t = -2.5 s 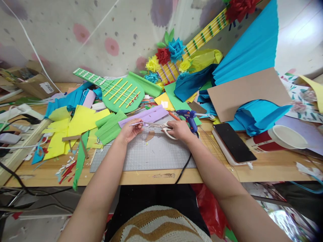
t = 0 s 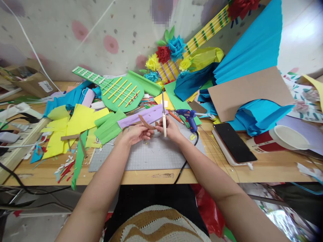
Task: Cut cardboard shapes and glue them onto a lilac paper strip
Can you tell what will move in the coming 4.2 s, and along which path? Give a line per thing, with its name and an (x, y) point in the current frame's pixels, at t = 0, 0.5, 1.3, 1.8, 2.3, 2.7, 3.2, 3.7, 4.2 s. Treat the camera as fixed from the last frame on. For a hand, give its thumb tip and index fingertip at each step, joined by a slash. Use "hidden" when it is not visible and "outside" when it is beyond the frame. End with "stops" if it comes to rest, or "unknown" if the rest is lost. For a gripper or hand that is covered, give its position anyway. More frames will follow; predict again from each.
white-handled scissors: (164, 118) (165, 119) (164, 118) (167, 117) (165, 118) (165, 120) (166, 118) (171, 116) (169, 118)
curved cardboard strip with lilac paper backing: (147, 124) (149, 123) (150, 130) (152, 124) (153, 124) (151, 131) (152, 127) (156, 118) (153, 127)
left hand: (152, 129)/(153, 128) (157, 126)/(152, 129) (152, 121)/(152, 126) (156, 124)/(154, 126) (157, 126)/(154, 127) (155, 123)/(152, 125) (151, 120)/(152, 124) (157, 126)/(155, 124) (149, 128)/(149, 125)
right hand: (155, 128)/(161, 123) (156, 127)/(162, 123) (156, 128)/(161, 124) (158, 125)/(163, 122) (158, 127)/(163, 124) (158, 127)/(163, 125) (158, 129)/(163, 125) (161, 123)/(166, 120) (160, 126)/(165, 123)

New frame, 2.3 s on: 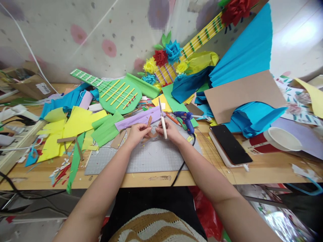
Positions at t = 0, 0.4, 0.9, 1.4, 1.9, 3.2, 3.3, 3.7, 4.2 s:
white-handled scissors: (163, 120) (162, 122) (163, 120) (168, 118) (167, 120) (159, 135) stops
curved cardboard strip with lilac paper backing: (150, 126) (149, 133) (149, 129) (154, 120) (151, 129) (146, 125) stops
left hand: (154, 129)/(151, 129) (152, 125)/(149, 127) (149, 122)/(149, 126) (154, 128)/(153, 127) (146, 130)/(147, 127) (144, 125)/(141, 124) stops
right hand: (155, 129)/(160, 126) (155, 129)/(160, 127) (156, 131)/(161, 127) (158, 125)/(164, 122) (157, 129)/(162, 125) (155, 141)/(162, 135) stops

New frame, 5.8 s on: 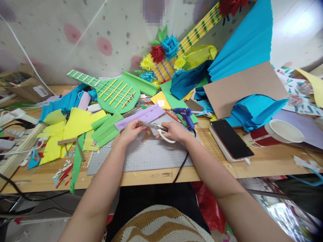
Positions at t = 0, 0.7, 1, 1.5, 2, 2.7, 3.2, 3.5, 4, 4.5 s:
blue hot glue gun: (184, 114) (184, 114) (184, 114) (184, 114) (184, 114) (170, 112) (168, 117) (168, 118) (168, 118) (171, 115)
curved cardboard strip with lilac paper backing: (147, 127) (146, 126) (141, 118) (133, 118) (134, 121) (143, 119) stops
left hand: (148, 128)/(146, 126) (146, 125)/(144, 124) (139, 119)/(137, 118) (131, 115)/(132, 114) (130, 118)/(131, 117) (142, 124)/(143, 117) (145, 124)/(138, 116) (144, 124)/(143, 124) (146, 124)/(142, 125) (148, 124)/(143, 120)
right hand: (157, 135)/(165, 133) (160, 129)/(166, 129) (167, 128)/(168, 127) (166, 128)/(166, 126) (181, 122)/(191, 121) (167, 116)/(166, 122) (164, 122)/(166, 126) (164, 123)/(166, 125) (164, 122)/(166, 126) (166, 119)/(167, 125)

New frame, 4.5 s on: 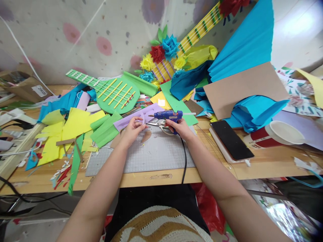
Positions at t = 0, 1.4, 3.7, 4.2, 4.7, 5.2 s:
blue hot glue gun: (171, 116) (167, 119) hidden (166, 121) (164, 123) (166, 121)

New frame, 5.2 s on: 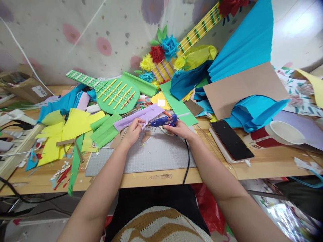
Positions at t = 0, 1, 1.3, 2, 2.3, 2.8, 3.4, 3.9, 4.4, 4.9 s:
blue hot glue gun: (166, 121) (167, 120) (166, 121) (163, 124) (178, 114) (183, 112) stops
curved cardboard strip with lilac paper backing: (145, 122) (146, 123) (145, 123) (145, 122) (144, 121) (144, 122) (143, 121) (151, 126) stops
left hand: (142, 124)/(144, 123) (142, 124)/(144, 124) (142, 124)/(144, 124) (143, 124)/(144, 123) (142, 123)/(143, 122) (145, 125)/(142, 118) (145, 124)/(139, 119) (152, 129)/(145, 123) stops
right hand: (163, 127)/(165, 127) (164, 125)/(167, 127) (163, 126)/(164, 125) (160, 130)/(166, 133) (173, 119)/(176, 124) (177, 115)/(181, 115) (180, 122)/(188, 118) (155, 123)/(158, 118) (153, 127)/(158, 121) (153, 126)/(158, 121)

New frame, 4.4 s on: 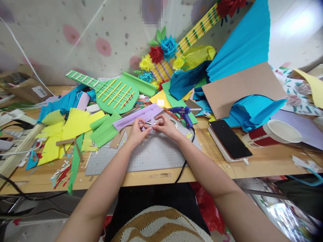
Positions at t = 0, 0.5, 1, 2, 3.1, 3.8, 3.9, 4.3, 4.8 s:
curved cardboard strip with lilac paper backing: (151, 126) (152, 127) (152, 127) (151, 123) (142, 124) (155, 133) (154, 131) (152, 129) (149, 127)
left hand: (152, 128)/(144, 123) (153, 128)/(145, 123) (154, 129)/(146, 124) (153, 129)/(147, 120) (145, 121)/(144, 125) (157, 131)/(149, 140) (154, 124)/(150, 138) (157, 130)/(152, 133) (150, 127)/(146, 131)
right hand: (152, 126)/(157, 120) (152, 125)/(157, 120) (153, 123)/(156, 127) (152, 125)/(154, 129) (163, 118)/(162, 119) (156, 129)/(154, 125) (156, 131)/(156, 131) (155, 132)/(158, 136) (157, 129)/(158, 132)

